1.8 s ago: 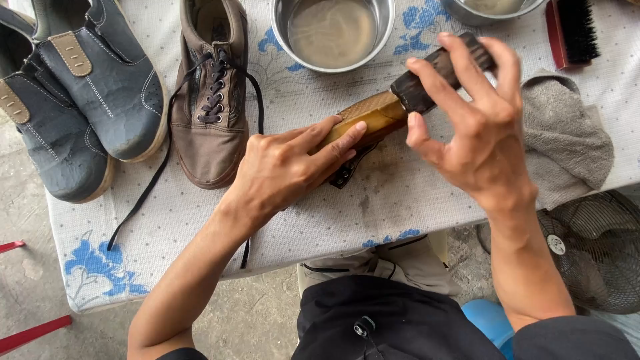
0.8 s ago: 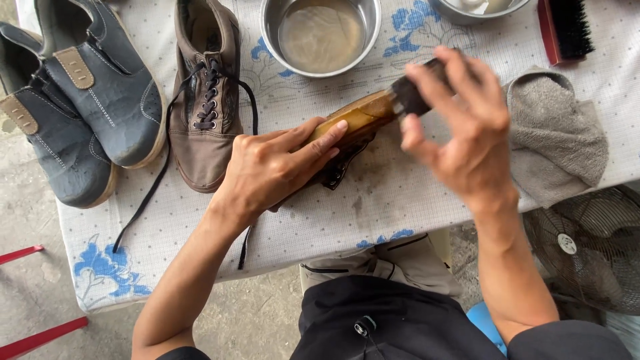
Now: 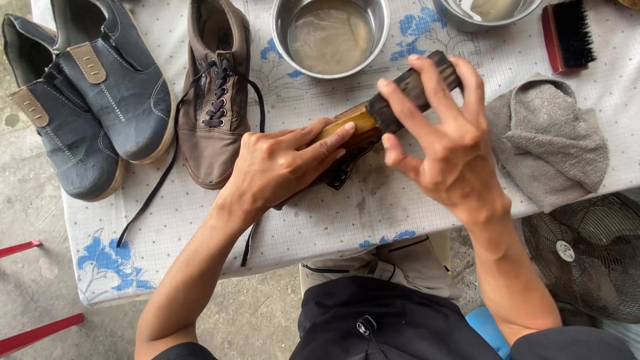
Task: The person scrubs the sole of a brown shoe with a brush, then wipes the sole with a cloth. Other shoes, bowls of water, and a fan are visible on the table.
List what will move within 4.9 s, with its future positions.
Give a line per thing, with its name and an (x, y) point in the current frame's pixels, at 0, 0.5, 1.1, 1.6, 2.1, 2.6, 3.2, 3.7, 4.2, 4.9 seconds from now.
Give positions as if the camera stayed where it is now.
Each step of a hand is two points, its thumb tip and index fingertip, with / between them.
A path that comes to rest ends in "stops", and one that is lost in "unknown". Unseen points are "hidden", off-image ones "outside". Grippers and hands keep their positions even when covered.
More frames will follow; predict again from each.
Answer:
dark wooden brush with white bristles: (414, 91) (432, 87) (434, 90) (459, 85) (445, 82) (436, 81) (433, 76) (414, 80) (431, 76) (422, 93)
right hand: (383, 137)/(384, 79) (419, 113)/(421, 68) (413, 120)/(425, 71) (436, 98)/(459, 63) (428, 105)/(448, 59) (431, 110)/(417, 65) (416, 102)/(423, 53) (379, 123)/(385, 71) (397, 113)/(403, 59) (402, 126)/(417, 70)

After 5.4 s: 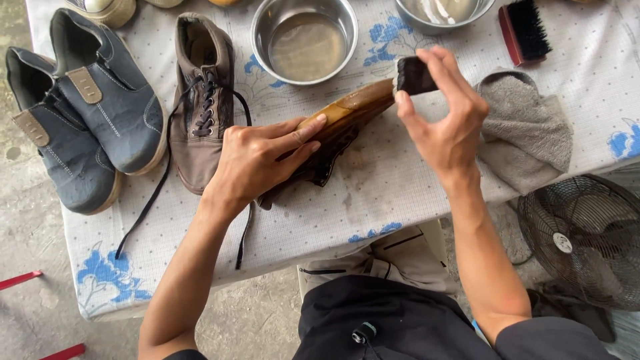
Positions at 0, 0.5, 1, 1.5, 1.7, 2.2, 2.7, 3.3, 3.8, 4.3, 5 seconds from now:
brown shoe with gum sole: (325, 134) (324, 135) (324, 135) (325, 135) (325, 134) (327, 130) (280, 153) (281, 173) (272, 168) (260, 183) (274, 169)
dark wooden brush with white bristles: (417, 75) (395, 91) (412, 83) (391, 87) (402, 80) (421, 61) (349, 99) (333, 175) (297, 153) (285, 178) (326, 140)
left hand: (314, 140)/(323, 120) (312, 140)/(321, 119) (314, 140)/(321, 119) (312, 140)/(320, 118) (312, 140)/(320, 120) (296, 142)/(295, 123) (272, 188)/(219, 139) (289, 197)/(223, 199) (242, 184)/(222, 190) (224, 201)/(197, 229) (238, 195)/(224, 214)
right hand: (398, 90)/(417, 57) (373, 116)/(399, 78) (392, 98)/(418, 62) (373, 113)/(397, 67) (396, 100)/(406, 62) (433, 76)/(422, 35) (379, 155)/(354, 56) (388, 237)/(343, 135) (274, 210)/(272, 109) (287, 233)/(267, 140) (296, 224)/(283, 123)

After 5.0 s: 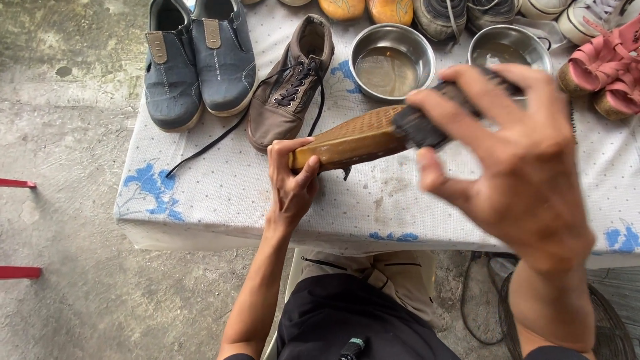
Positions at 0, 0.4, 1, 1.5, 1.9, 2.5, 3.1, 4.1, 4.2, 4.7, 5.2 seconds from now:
brown shoe with gum sole: (358, 140) (361, 141) (351, 148) (346, 143) (359, 144) (370, 162) (386, 162) (397, 146) (399, 147) (393, 142) (399, 141)
dark wooden brush with white bristles: (455, 106) (473, 104) (447, 115) (416, 130) (458, 114) (476, 123) (509, 98) (540, 99) (542, 92) (510, 126) (536, 109)
left hand: (313, 154)/(315, 156) (339, 167)/(315, 146) (351, 170)/(320, 149) (348, 166)/(319, 146) (329, 170)/(310, 147) (331, 162)/(314, 150) (353, 161)/(339, 146) (348, 162)/(343, 157) (351, 163)/(347, 158) (354, 157)/(348, 150) (353, 157)/(354, 151)
right hand: (409, 156)/(420, 92) (424, 141)/(438, 88) (393, 151)/(415, 98) (363, 171)/(384, 120) (439, 150)/(449, 96) (499, 184)/(467, 107) (482, 157)/(480, 95) (481, 132)/(545, 73) (494, 122)/(558, 62) (443, 158)/(502, 110) (489, 143)/(552, 85)

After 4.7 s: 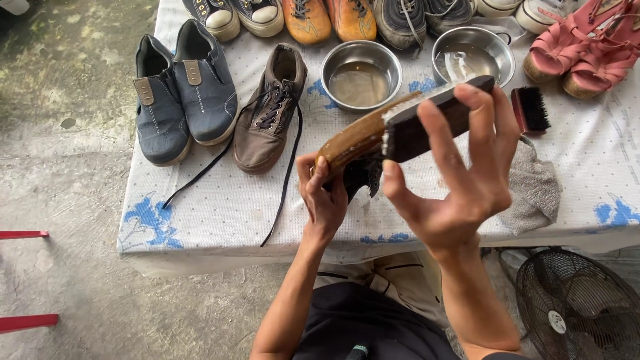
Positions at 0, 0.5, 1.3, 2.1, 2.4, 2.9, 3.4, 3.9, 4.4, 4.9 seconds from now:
brown shoe with gum sole: (362, 148) (368, 146) (356, 147) (342, 146) (338, 141) (350, 141) (353, 141) (357, 140) (354, 138) (337, 137)
dark wooden brush with white bristles: (438, 119) (454, 102) (434, 102) (430, 102) (409, 93) (433, 92) (442, 116) (431, 115) (418, 105) (393, 122)
left hand: (331, 166)/(319, 161) (330, 167)/(324, 160) (325, 170)/(302, 162) (322, 163)/(298, 141) (322, 151)/(299, 122) (331, 150)/(315, 116) (329, 152)/(315, 115) (330, 155)/(313, 126) (327, 163)/(305, 154) (321, 167)/(296, 164)
right hand: (390, 156)/(427, 107) (422, 137)/(463, 80) (422, 132)/(445, 81) (422, 142)/(430, 68) (420, 124)/(420, 65) (415, 114)/(441, 40) (473, 185)/(439, 61) (420, 184)/(418, 86) (388, 160)/(445, 68) (354, 168)/(397, 102)

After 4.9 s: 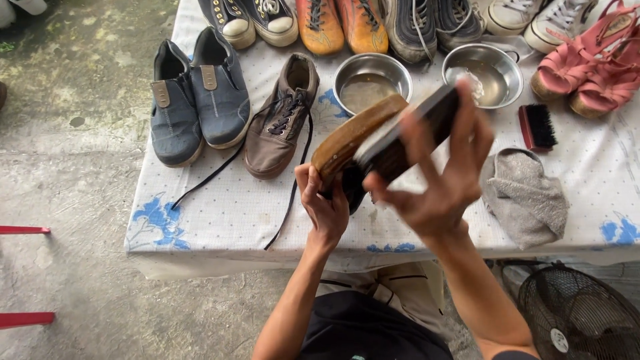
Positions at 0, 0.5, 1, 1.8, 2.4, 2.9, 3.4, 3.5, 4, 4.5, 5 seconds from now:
brown shoe with gum sole: (350, 145) (360, 150) (364, 143) (369, 136) (366, 139) (374, 142) (384, 134) (379, 139) (374, 128) (359, 128) (355, 126)
dark wooden brush with white bristles: (410, 133) (393, 128) (426, 98) (444, 83) (396, 99) (442, 79) (489, 53) (463, 67) (469, 67) (448, 75) (434, 61)
left hand: (332, 175)/(310, 170) (337, 171)/(322, 162) (343, 163)/(328, 152) (349, 156)/(335, 136) (344, 157)/(334, 132) (356, 155)/(344, 134) (357, 157)/(345, 137) (357, 155)/(346, 133) (348, 152)/(334, 133) (339, 155)/(318, 140) (335, 153)/(316, 141)
right hand: (369, 176)/(415, 113) (344, 167)/(379, 119) (375, 138)/(432, 77) (383, 113)/(445, 67) (352, 130)/(395, 85) (380, 107)/(444, 56) (430, 79)/(509, 28) (405, 98)/(478, 43) (421, 83)/(490, 45) (423, 89)/(464, 59) (420, 73)/(445, 46)

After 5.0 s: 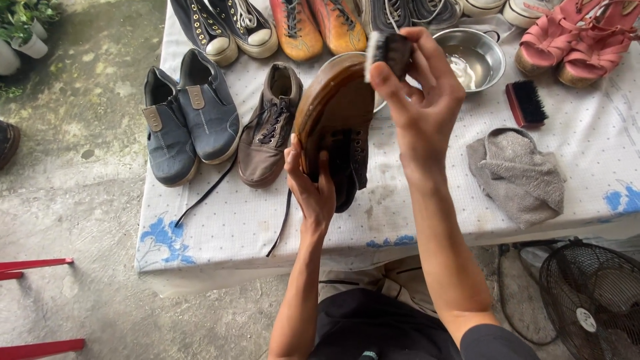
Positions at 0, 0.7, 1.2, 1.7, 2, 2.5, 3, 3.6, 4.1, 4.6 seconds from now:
brown shoe with gum sole: (334, 126) (341, 125) (332, 126) (344, 131) (363, 137) (366, 145) (365, 147) (374, 140) (372, 146) (366, 150)
dark wooden brush with white bristles: (388, 55) (398, 61) (382, 78) (396, 62) (414, 71) (421, 85) (415, 95) (439, 70) (434, 87) (399, 105)
left hand: (320, 154)/(298, 145) (325, 156)/(303, 147) (318, 153)/(289, 135) (325, 158)/(302, 144) (333, 162)/(319, 155) (336, 165)/(328, 163) (339, 165)/(329, 162) (346, 162)/(342, 153) (350, 161)/(350, 155) (353, 162)/(355, 152)
right hand: (374, 68)/(397, 39) (373, 80)/(406, 44) (382, 80)/(386, 61) (390, 80)/(398, 43) (413, 76)/(418, 46) (413, 99)/(418, 50) (406, 112)/(410, 56) (421, 87)/(440, 42) (387, 118)/(426, 60) (358, 144)/(388, 75)

